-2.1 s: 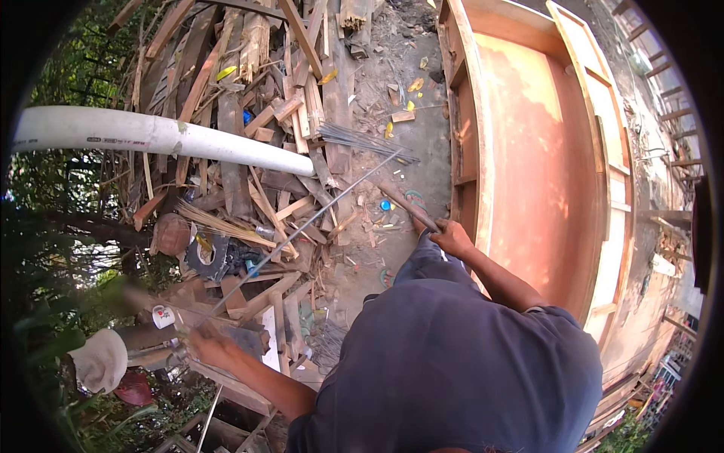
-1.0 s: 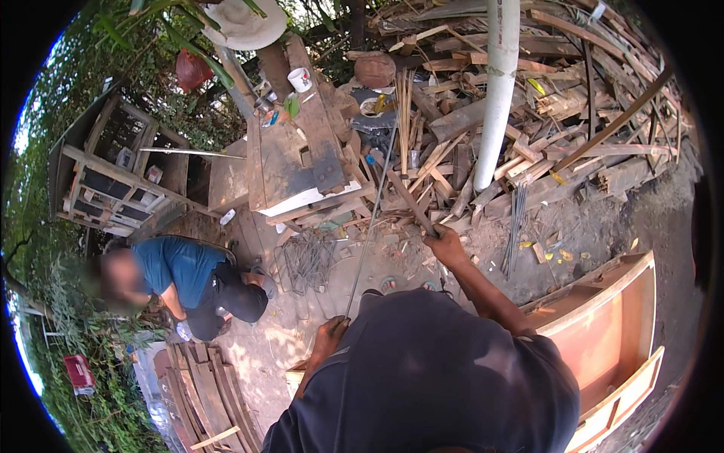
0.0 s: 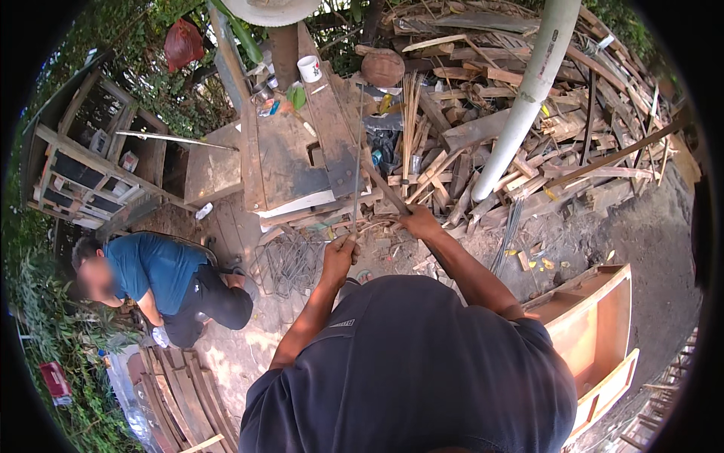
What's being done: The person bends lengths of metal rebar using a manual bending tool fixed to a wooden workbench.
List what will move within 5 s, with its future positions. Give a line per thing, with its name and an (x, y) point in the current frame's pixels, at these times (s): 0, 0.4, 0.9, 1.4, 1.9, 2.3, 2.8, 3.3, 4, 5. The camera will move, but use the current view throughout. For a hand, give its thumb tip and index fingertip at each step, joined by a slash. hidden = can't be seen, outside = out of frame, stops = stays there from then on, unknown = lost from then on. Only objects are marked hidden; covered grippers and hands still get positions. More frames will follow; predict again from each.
rusty metal bending lever: (397, 204) (403, 229) (405, 243) (407, 241) (408, 241) (408, 247) (404, 245) (399, 243) (406, 247) (400, 251)
thin steel rebar rod: (359, 164) (354, 145) (352, 146) (348, 141) (348, 136) (349, 137) stops
left hand: (353, 235)/(360, 239) (345, 204)/(352, 208) (351, 205)/(352, 214) (350, 211)/(346, 212) (348, 204)/(344, 206) (351, 206)/(344, 209) (350, 211)/(344, 210) (348, 263)/(345, 260) (360, 307)/(357, 303) (385, 310)/(381, 305)
right hand: (397, 218)/(405, 219) (416, 261)/(421, 262) (413, 275)/(417, 281) (415, 274)/(417, 277) (417, 276)/(420, 281) (415, 278)/(417, 283) (414, 280)/(418, 288) (415, 259)/(420, 270) (411, 255)/(416, 266) (402, 259)/(408, 270)

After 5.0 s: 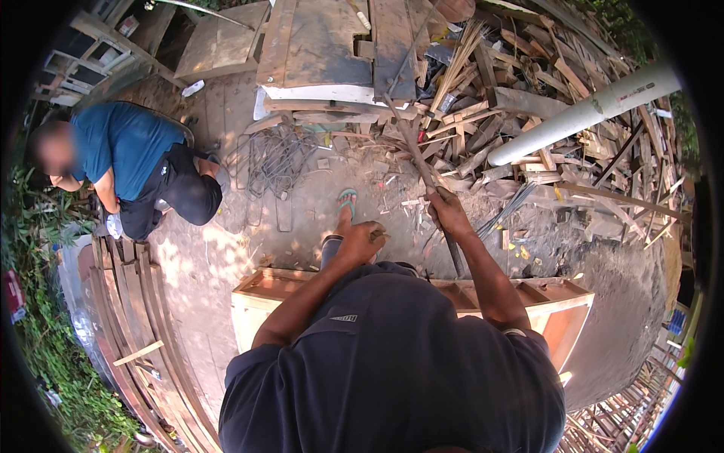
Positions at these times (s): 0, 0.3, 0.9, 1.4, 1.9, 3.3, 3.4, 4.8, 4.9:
rusty metal bending lever: (428, 179) (424, 183) (416, 183) (347, 175) (309, 147) (303, 79) (303, 80) (461, 120) (454, 181)
left hand: (387, 239)/(383, 231) (406, 258)/(404, 247) (439, 279)/(446, 274) (303, 264)/(307, 266) (217, 188)/(235, 185) outside outside (463, 57)/(468, 62) (469, 74)/(466, 78)
right hand: (429, 189)/(428, 202) (423, 189)/(423, 204) (418, 195)/(413, 208) (336, 178)/(324, 196) (302, 140)/(287, 152) (430, 97)/(413, 102) (429, 97)/(413, 103) (472, 144)/(459, 142) (471, 177)/(467, 178)

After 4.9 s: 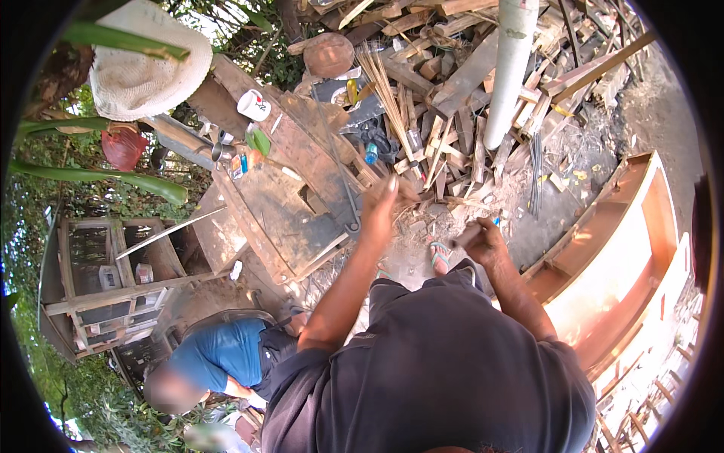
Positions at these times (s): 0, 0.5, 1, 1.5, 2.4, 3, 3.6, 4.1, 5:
rusty metal bending lever: (467, 236) (515, 309) (502, 338) (506, 329) (544, 304) (545, 300) (552, 289) (543, 276) (479, 294)
thin steel rebar rod: (342, 170) (336, 166) (367, 211) (504, 225) (544, 181) (546, 165) (549, 176) (549, 176) hidden
thin steel rebar rod: hidden hidden hidden hidden hidden hidden (542, 171) (541, 178) (401, 270)
left hand: (393, 183)/(396, 182) (338, 169)/(327, 170) (374, 195)/(378, 197) (521, 226)/(521, 228) (543, 165)/(540, 166) (538, 126)/(536, 122) (536, 145)/(533, 145) (537, 189)/(534, 184) (397, 353)/(396, 349)
right hand: (478, 217)/(476, 223) (510, 301)/(510, 306) (496, 336)/(495, 341) (503, 320)/(501, 324) (543, 298)/(540, 302) (544, 292)/(541, 295) (551, 282)/(549, 288) (539, 270)/(538, 273) (485, 310)/(479, 295)

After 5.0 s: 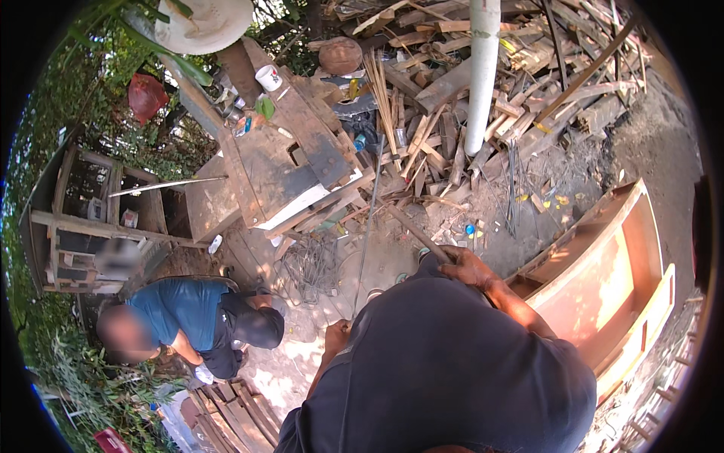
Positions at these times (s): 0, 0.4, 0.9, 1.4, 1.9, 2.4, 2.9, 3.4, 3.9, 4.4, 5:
rusty metal bending lever: (438, 251) (406, 209) (422, 194) (458, 209) (459, 210) (434, 194) (419, 195) (420, 209) (405, 228) (382, 246) (369, 254)
thin steel rebar rod: (368, 236) (336, 188) (340, 167) (327, 151) (326, 129) (322, 129) (329, 125) stops
left hand: (351, 327)/(351, 323) (363, 283)/(361, 282) (352, 222)/(353, 224) (336, 192)/(332, 196) (340, 194)/(335, 197) (346, 206)/(340, 207) (342, 197)/(344, 195) (340, 197)/(342, 195) (350, 223)/(352, 219) (430, 312)/(438, 304) (410, 322)/(412, 321)
right hand: (442, 268)/(438, 256) (413, 225)/(408, 214) (415, 202)/(412, 193) (460, 221)/(460, 219) (459, 219)/(458, 216) (451, 212)/(449, 213) (425, 203)/(426, 199) (421, 218)/(423, 210) (407, 240)/(411, 236) (381, 254)/(388, 264) (367, 258)/(370, 271)

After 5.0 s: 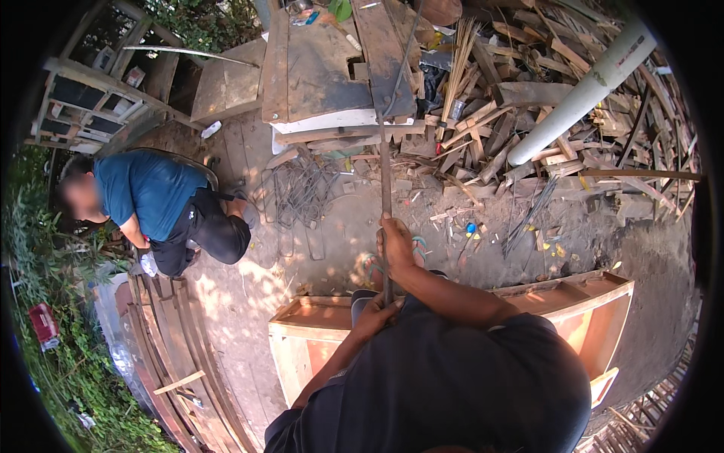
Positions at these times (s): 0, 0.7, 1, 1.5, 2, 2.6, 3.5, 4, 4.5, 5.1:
rusty metal bending lever: (387, 210) (338, 205) (341, 201) (319, 190) (301, 139) (328, 90) (266, 70) (237, 155) (328, 170) (394, 200)
thin steel rebar rod: (406, 54) (406, 54) (406, 54) (406, 54) (406, 54) (406, 54) (409, 48) (402, 46) (472, 120) (540, 248)
left hand: (398, 300)/(399, 298) (265, 286)/(282, 276) (262, 290)/(276, 275) (207, 228)/(220, 219) (204, 97)/(214, 92) (274, 5)/(275, 6) (168, 42)/(175, 34) (120, 163)/(125, 157) (280, 134)/(293, 133) (382, 150)/(388, 163)
right hand: (385, 214)/(382, 229) (312, 213)/(319, 226) (394, 175)/(395, 186) (431, 107)/(418, 109) (437, 113)/(424, 118) (435, 113)/(420, 126) (410, 83)/(423, 89) (401, 69)/(402, 74) (483, 185)/(482, 181) (521, 294)/(520, 294)

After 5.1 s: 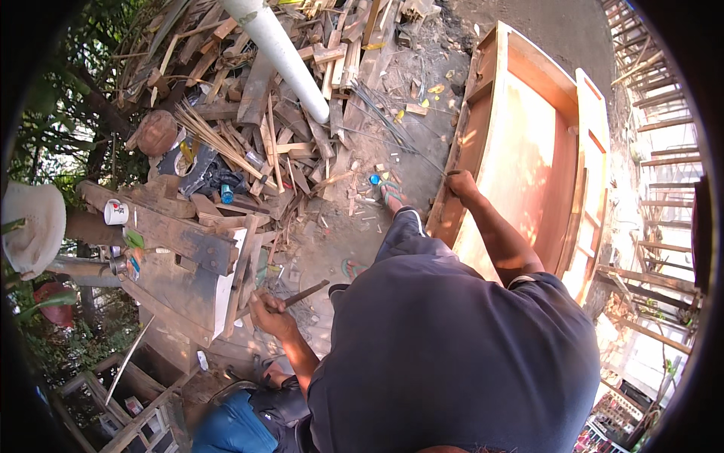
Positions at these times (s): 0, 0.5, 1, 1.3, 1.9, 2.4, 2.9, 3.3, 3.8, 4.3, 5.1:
rusty metal bending lever: (294, 299) (346, 217) (370, 176) (369, 173) (376, 173) (366, 178) (319, 257) (319, 320) (281, 284) (251, 278) (252, 283)
thin steel rebar rod: (407, 145) (393, 129) (370, 124) (370, 124) (370, 124) hidden hidden hidden hidden hidden hidden
thin steel rebar rod: hidden hidden hidden (370, 104) (424, 82) (402, 127) (337, 222) (294, 286) (234, 207) (190, 223) (190, 223)
left hand: (250, 296)/(263, 291) (303, 219)/(315, 222) (332, 179)/(342, 181) (337, 177)/(345, 179) (364, 169)/(366, 171) (370, 168)/(368, 167) (310, 241)/(327, 239) (258, 302)/(271, 300) (284, 269)/(279, 263) (248, 264)/(250, 261) (249, 270)/(254, 268)
right hand: (447, 180)/(446, 182) (438, 130)/(437, 130) (369, 95)/(368, 93) (358, 95)/(358, 94) (457, 60)/(454, 61) (486, 84)/(480, 86) (435, 132)/(436, 135) (392, 225)/(386, 222) (259, 218)/(256, 219) (207, 232)/(208, 228) (213, 240)/(218, 229)

